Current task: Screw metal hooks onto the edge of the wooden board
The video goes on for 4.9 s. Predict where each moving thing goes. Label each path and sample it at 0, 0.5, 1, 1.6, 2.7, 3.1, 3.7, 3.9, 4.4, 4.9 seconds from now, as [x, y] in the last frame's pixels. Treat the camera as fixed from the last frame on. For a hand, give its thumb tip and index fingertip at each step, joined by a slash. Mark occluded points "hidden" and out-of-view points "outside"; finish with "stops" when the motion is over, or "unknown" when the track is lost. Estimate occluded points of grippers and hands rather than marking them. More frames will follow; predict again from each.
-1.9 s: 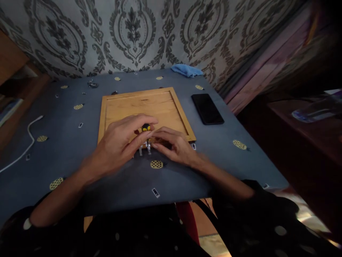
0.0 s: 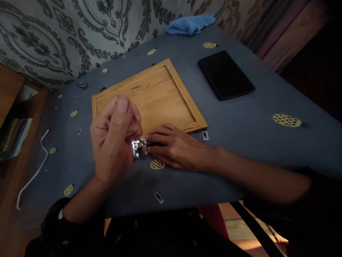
yellow and black screwdriver: [140, 141] [131, 139] [122, 137] [124, 144] [98, 126] [124, 110] [121, 110] stops
left hand: [137, 86]/[138, 125] [147, 80]/[136, 134] [74, 74]/[92, 126] [102, 86]/[106, 136] [101, 122]/[107, 126] [119, 107]/[120, 100] [86, 109]/[81, 105] [86, 106]/[81, 102] [88, 106]/[84, 102] [83, 104]/[79, 101]
right hand: [151, 154]/[147, 152] [152, 155]/[147, 153] [152, 154]/[147, 152] [152, 154]/[147, 153] [154, 133]/[150, 136] [152, 132]/[153, 132] [146, 133]/[152, 132] [143, 129]/[149, 129] unknown

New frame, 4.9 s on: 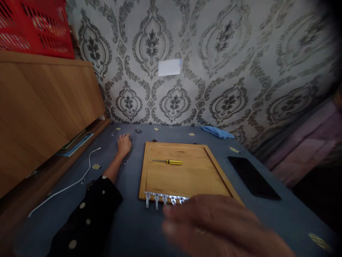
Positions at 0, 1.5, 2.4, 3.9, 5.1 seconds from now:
silver metal hook: hidden hidden [138, 130] [131, 140] [134, 151]
left hand: [132, 139]/[130, 136] [136, 131]/[134, 128] [140, 131]/[138, 128] [135, 138]/[133, 136] [131, 151]/[133, 151]
right hand: [183, 216]/[162, 202] [196, 182]/[187, 180] stops

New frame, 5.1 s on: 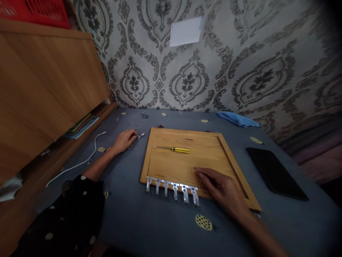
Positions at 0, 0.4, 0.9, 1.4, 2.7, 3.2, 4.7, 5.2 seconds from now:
silver metal hook: [138, 137] [142, 142] [138, 148] [138, 154] [156, 194] [216, 212] [205, 198] [207, 199]
left hand: [135, 136]/[137, 136] [136, 143]/[140, 143] [134, 149]/[136, 147] [134, 156]/[132, 155] [154, 188]/[155, 184] [188, 200]/[187, 192] [201, 205]/[207, 187] [202, 206]/[208, 186]
right hand: [200, 174]/[193, 171] [199, 174]/[192, 171] [198, 174]/[192, 170] [200, 175]/[193, 169] [160, 205]/[154, 200] [213, 218]/[214, 229] [207, 205]/[207, 214] [219, 213]/[208, 202]

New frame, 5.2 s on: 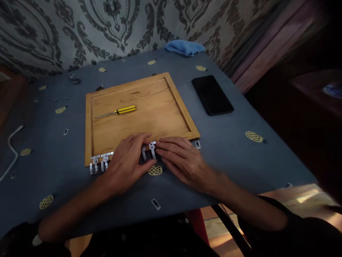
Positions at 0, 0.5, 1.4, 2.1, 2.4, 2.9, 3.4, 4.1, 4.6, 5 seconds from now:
left hand: [151, 158]/[152, 138] [151, 158]/[151, 137] [150, 160]/[147, 132] [151, 158]/[149, 133] [151, 158]/[149, 134] [151, 159]/[148, 135] [151, 159]/[148, 136] [139, 154]/[132, 130] [89, 141]/[83, 134] [81, 136]/[82, 132]
right hand: [162, 158]/[153, 153] [163, 157]/[153, 150] [162, 158]/[151, 153] [162, 158]/[151, 155] [160, 158]/[152, 155] [165, 156]/[155, 153] [163, 157]/[152, 153] [162, 158]/[152, 155] [155, 160]/[153, 156] [156, 158]/[151, 158]

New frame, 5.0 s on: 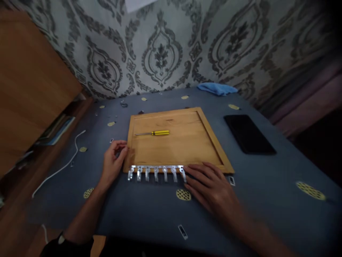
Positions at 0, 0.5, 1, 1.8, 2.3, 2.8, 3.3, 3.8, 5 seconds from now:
left hand: [127, 146]/[126, 143] [114, 130]/[116, 127] [118, 121]/[115, 118] [118, 122]/[115, 118] [118, 122]/[116, 118] [118, 122]/[115, 118] [113, 123]/[115, 125] [115, 132]/[114, 133] [163, 160]/[161, 161]
right hand: [187, 182]/[181, 181] [187, 183]/[176, 174] [186, 183]/[176, 175] [186, 183]/[176, 175] [185, 183]/[177, 176] [186, 183]/[177, 176] [184, 182]/[178, 177] stops

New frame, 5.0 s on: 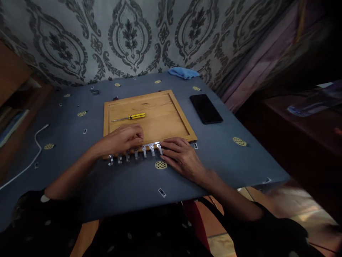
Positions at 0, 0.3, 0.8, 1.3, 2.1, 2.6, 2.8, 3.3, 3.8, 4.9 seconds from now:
yellow and black screwdriver: [130, 117] [130, 117] [130, 117] [130, 117] [130, 117] [130, 117] [130, 117] [130, 117] [130, 117] [170, 108]
left hand: [142, 139]/[140, 141] [153, 140]/[151, 143] [157, 140]/[154, 143] [158, 140]/[156, 143] [160, 141]/[157, 143] [160, 157]/[161, 135] [161, 159]/[160, 133] [161, 156]/[158, 133] [162, 155]/[158, 136] [162, 156]/[157, 140]
right hand: [161, 155]/[158, 153] [161, 155]/[158, 153] [162, 156]/[158, 154] [161, 156]/[158, 153] [161, 155]/[159, 153] [162, 156]/[157, 153] [163, 156]/[158, 153] [166, 156]/[157, 153] [167, 154]/[158, 153] [177, 87]/[173, 90]

